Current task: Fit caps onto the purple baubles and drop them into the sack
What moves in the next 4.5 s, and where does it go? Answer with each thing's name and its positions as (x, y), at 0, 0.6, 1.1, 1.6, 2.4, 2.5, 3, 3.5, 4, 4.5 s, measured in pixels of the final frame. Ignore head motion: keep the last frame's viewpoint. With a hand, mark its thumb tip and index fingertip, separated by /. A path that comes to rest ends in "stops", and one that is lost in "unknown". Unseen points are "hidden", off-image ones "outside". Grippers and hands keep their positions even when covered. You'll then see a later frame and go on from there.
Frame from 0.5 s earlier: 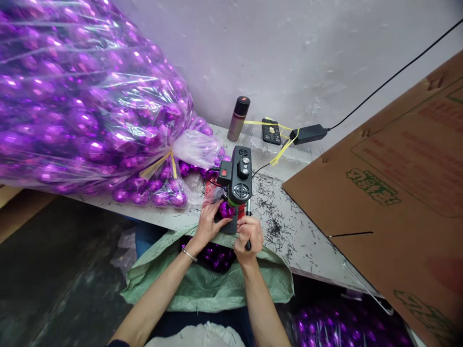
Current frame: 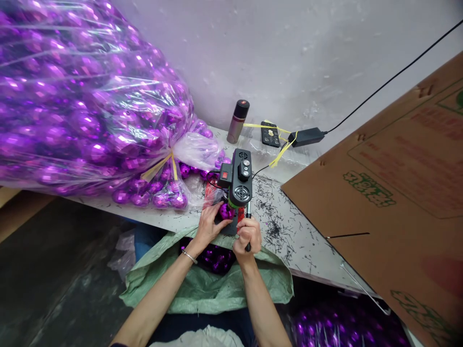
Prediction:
shiny purple bauble: (226, 211) (226, 215) (217, 266) hidden hidden hidden hidden hidden hidden hidden
shiny purple bauble: hidden hidden hidden (204, 178) (205, 223) (206, 221) (223, 217) (226, 213) stops
left hand: (231, 219)/(225, 203) (231, 217)/(225, 202) (210, 207)/(206, 190) (210, 178)/(205, 169) (199, 212)/(200, 203) (200, 211)/(201, 203) (228, 218)/(223, 203) stops
right hand: (244, 232)/(236, 235) (248, 229)/(238, 235) (249, 223)/(239, 234) (249, 224)/(239, 234) (248, 223)/(240, 232) (249, 223)/(240, 232) (248, 224)/(238, 232) (248, 224)/(239, 233) (248, 226)/(239, 234) (244, 231)/(236, 235)

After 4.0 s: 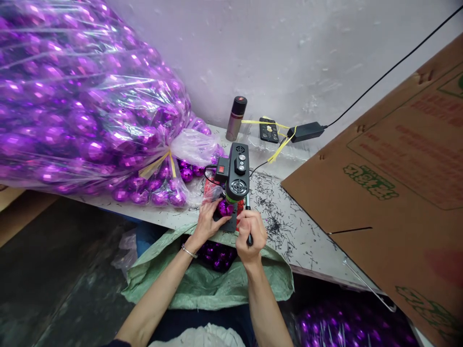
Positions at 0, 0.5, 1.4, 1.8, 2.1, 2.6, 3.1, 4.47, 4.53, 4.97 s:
black press lever handle: (250, 238) (245, 239) (253, 237) (249, 238) (249, 237) (259, 228) (256, 232) (242, 240) (242, 239) (255, 234)
shiny purple bauble: (226, 207) (225, 207) (216, 230) (201, 286) hidden hidden hidden hidden hidden hidden
shiny purple bauble: hidden hidden hidden (180, 168) (179, 178) (214, 210) (226, 207) (223, 211) (222, 209) (215, 234)
left hand: (229, 215)/(224, 200) (230, 215)/(224, 200) (222, 236)/(211, 209) (187, 177)/(191, 166) (190, 184)/(181, 169) (221, 212)/(215, 197) (230, 214)/(225, 198) (231, 216)/(226, 199) (231, 216)/(227, 199) (222, 239)/(213, 212)
right hand: (245, 220)/(236, 229) (242, 226)/(234, 230) (248, 217)/(240, 229) (245, 219)/(236, 230) (246, 219)/(237, 230) (251, 207)/(242, 220) (249, 211)/(240, 221) (242, 228)/(233, 233) (243, 226)/(234, 233) (252, 211)/(242, 227)

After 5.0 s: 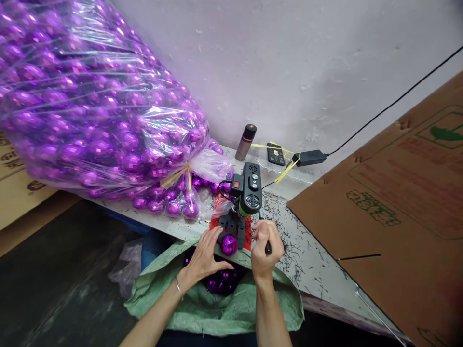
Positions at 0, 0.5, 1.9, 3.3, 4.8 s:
black press lever handle: (267, 247) (263, 249) (267, 247) (255, 252) (260, 250)
shiny purple bauble: (229, 245) (220, 296) hidden hidden hidden
shiny purple bauble: (215, 188) (221, 187) (238, 221) (236, 224) hidden
left hand: (230, 254)/(222, 226) (220, 190)/(217, 184) (238, 230)/(234, 213) (237, 230)/(234, 214) (215, 196)/(205, 183)
right hand: (264, 225)/(254, 240) (260, 230)/(250, 242) (262, 227)/(252, 237) (253, 240)/(244, 245) (257, 232)/(248, 243)

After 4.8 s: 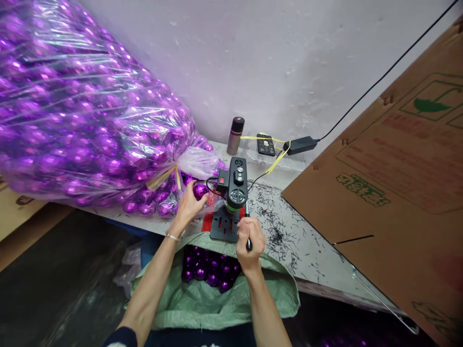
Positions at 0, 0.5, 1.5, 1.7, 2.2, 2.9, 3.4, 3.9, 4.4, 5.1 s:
shiny purple bauble: (200, 190) (205, 229) (223, 219) (225, 217) (217, 215) (228, 218) (229, 218) (229, 218) (229, 219) hidden
left hand: (207, 194)/(196, 181) (207, 227)/(205, 217) (229, 226)/(224, 212) (230, 224)/(225, 210) (220, 221)/(218, 207) (233, 226)/(228, 210) (233, 226)/(227, 210) (233, 226)/(227, 210) (234, 227)/(227, 210) (198, 205)/(205, 196)

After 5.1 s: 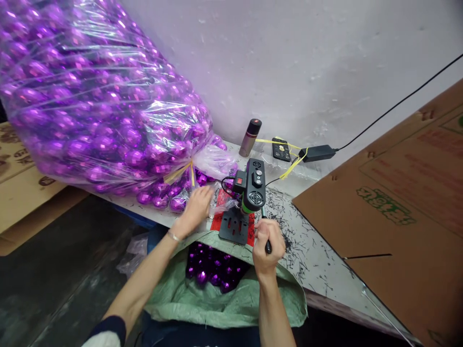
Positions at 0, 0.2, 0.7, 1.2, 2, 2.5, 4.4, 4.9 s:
black press lever handle: (268, 246) (267, 246) (268, 246) (276, 237) (267, 247) (259, 251) (264, 249) (273, 242)
shiny purple bauble: hidden hidden (205, 192) (228, 215) (237, 219) (238, 220) hidden hidden
left hand: (209, 202)/(216, 194) (203, 193)/(207, 191) (202, 183)/(207, 183) (233, 217)/(229, 209) (241, 227)/(233, 212) (241, 227)/(234, 212) unknown
right hand: (263, 225)/(255, 238) (263, 226)/(254, 238) (263, 225)/(254, 236) (269, 214)/(262, 231) (263, 227)/(253, 237) (257, 235)/(248, 240) (261, 229)/(252, 240) (268, 221)/(257, 234)

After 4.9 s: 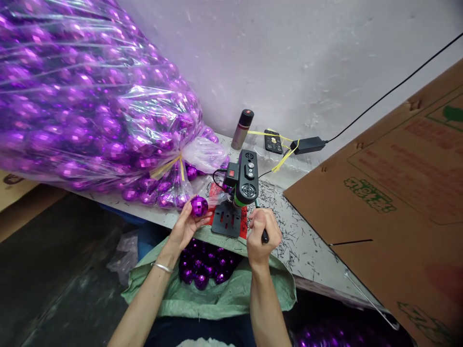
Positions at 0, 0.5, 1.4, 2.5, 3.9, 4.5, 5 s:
black press lever handle: (264, 235) (264, 235) (261, 238) (250, 243) (257, 241) (266, 235) (262, 237)
shiny purple bauble: (199, 206) (220, 216) (230, 212) (230, 212) hidden hidden hidden
shiny purple bauble: hidden hidden hidden hidden (215, 181) (218, 211) (231, 212)
left hand: (191, 203)/(197, 196) (227, 220)/(222, 208) (232, 220)/(228, 204) (233, 220)/(228, 205) (217, 182)/(211, 176) (226, 215)/(216, 200) (234, 218)/(230, 204)
right hand: (259, 214)/(249, 228) (258, 214)/(249, 227) (255, 219)/(245, 226) (247, 230)/(238, 233) (254, 222)/(245, 234) (259, 213)/(249, 225) (256, 216)/(247, 224)

